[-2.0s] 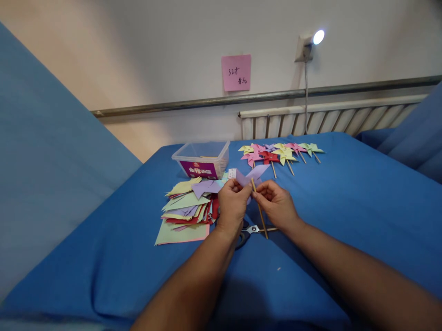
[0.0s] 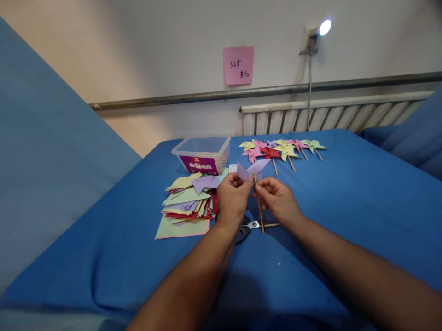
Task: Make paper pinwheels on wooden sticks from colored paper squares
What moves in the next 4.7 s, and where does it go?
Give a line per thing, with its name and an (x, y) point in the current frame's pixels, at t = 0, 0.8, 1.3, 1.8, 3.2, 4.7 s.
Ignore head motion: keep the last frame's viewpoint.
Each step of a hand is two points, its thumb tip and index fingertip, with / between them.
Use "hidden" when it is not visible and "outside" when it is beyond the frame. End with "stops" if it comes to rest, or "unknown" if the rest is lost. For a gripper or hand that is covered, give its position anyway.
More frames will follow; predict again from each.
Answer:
purple paper pinwheel: (252, 173) (253, 173) (253, 173) (254, 172) (254, 172) (261, 179)
wooden stick: (259, 203) (259, 203) (259, 205) (257, 203) (256, 203) (256, 218)
left hand: (255, 179)/(249, 177) (255, 179)/(249, 178) (254, 179)/(248, 179) (255, 178)/(249, 178) (255, 179)/(249, 179) (269, 186)/(259, 181)
right hand: (254, 185)/(258, 190) (255, 186)/(257, 190) (255, 186)/(257, 189) (254, 186)/(257, 190) (253, 186)/(258, 191) (261, 181)/(260, 180)

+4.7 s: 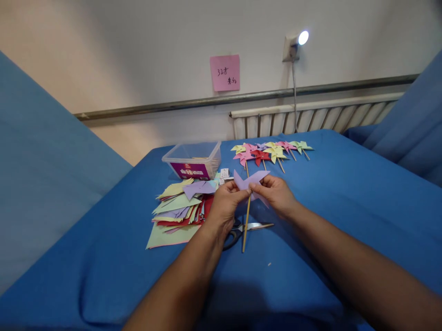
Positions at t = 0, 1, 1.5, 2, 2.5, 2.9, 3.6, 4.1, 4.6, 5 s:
purple paper pinwheel: (250, 183) (251, 183) (250, 183) (251, 183) (249, 183) (248, 183) (234, 175) (242, 168) (235, 176) (241, 183)
wooden stick: (247, 222) (258, 221) (259, 221) (263, 221) (262, 217) (261, 216) (251, 199) (254, 197) (249, 205) (253, 215)
left hand: (257, 190)/(248, 185) (257, 191)/(249, 184) (257, 191)/(249, 185) (259, 191)/(249, 185) (256, 189)/(248, 182) (255, 189)/(247, 181) (239, 178)/(229, 175) (227, 172)/(226, 172) (237, 176)/(233, 178) (242, 180)/(239, 179)
right hand: (249, 185)/(250, 184) (251, 182)/(251, 184) (250, 185)/(250, 183) (250, 185)/(251, 185) (252, 188)/(252, 184) (251, 188)/(250, 184) (241, 192)/(249, 195) (248, 185)/(250, 192) (242, 192)/(244, 199) (240, 197)/(246, 185)

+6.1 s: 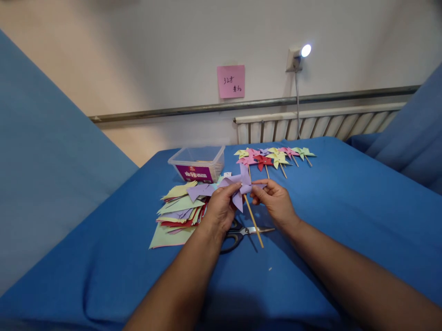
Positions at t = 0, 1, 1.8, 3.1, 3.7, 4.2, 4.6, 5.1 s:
purple paper pinwheel: (243, 186) (248, 189) (255, 189) (256, 189) (256, 189) (255, 189) (242, 184) (233, 180)
wooden stick: (253, 220) (250, 223) (251, 226) (249, 225) (249, 225) (248, 225) (242, 216) (236, 212)
left hand: (245, 184)/(245, 185) (252, 188)/(251, 188) (249, 187)/(252, 187) (257, 188)/(259, 194) (252, 183)/(256, 194) (257, 189)/(256, 195) (244, 183)/(241, 183) (236, 179)/(229, 183)
right hand: (252, 187)/(252, 186) (255, 186)/(254, 187) (256, 185)/(256, 182) (257, 184)/(257, 181) (257, 184)/(257, 181) (256, 186)/(256, 183) (263, 179)/(253, 188) (233, 214)/(239, 208)

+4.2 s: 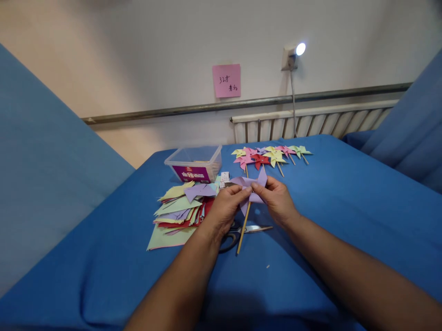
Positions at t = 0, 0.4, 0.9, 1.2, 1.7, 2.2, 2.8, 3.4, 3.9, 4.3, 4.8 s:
purple paper pinwheel: (251, 188) (238, 184) (230, 180) (228, 179) (227, 176) (294, 148) (291, 158) stops
wooden stick: (244, 224) (239, 215) (233, 211) (239, 210) (239, 205) (295, 171) (297, 170) (298, 170) stops
left hand: (253, 188)/(253, 194) (241, 182)/(237, 182) (232, 178)/(226, 183) (230, 179)/(223, 182) (230, 177)/(224, 177) (237, 180)/(237, 179) (251, 191)/(250, 188) (257, 199)/(256, 196) (242, 191)/(245, 190) (249, 198)/(251, 194) (249, 200)/(251, 196)
right hand: (253, 185)/(253, 182) (260, 178)/(250, 187) (230, 213)/(236, 208) (231, 211)/(238, 208) (233, 211)/(241, 208) (291, 171)/(293, 177) (298, 170)/(300, 174) (298, 167)/(300, 171) (244, 188)/(242, 194) (248, 194)/(249, 199) (247, 197)/(248, 202)

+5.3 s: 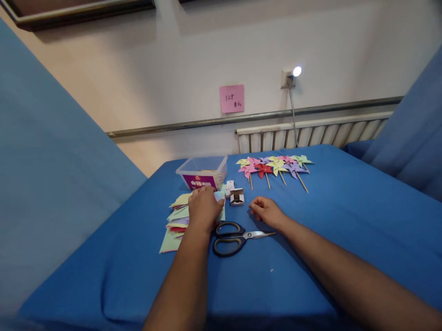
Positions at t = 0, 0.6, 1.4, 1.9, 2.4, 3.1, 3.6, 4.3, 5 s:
purple paper square with diagonal cuts: (217, 196) (218, 194) (217, 184) (257, 194) (255, 193) (254, 193) (253, 199) (247, 194) (242, 192)
left hand: (222, 198)/(217, 191) (211, 192)/(210, 193) (211, 187)/(214, 183) (250, 204)/(258, 207) (252, 196)/(250, 193) (245, 190)/(244, 194) (245, 188)/(243, 192) (247, 195)/(244, 189) (245, 193)/(241, 186)
right hand: (250, 205)/(251, 209) (250, 207)/(251, 209) (247, 206)/(250, 210) (260, 189)/(257, 192) (260, 187)/(258, 192) (259, 189)/(256, 190) (256, 195)/(254, 195) (255, 197)/(259, 179) (251, 212)/(245, 201)

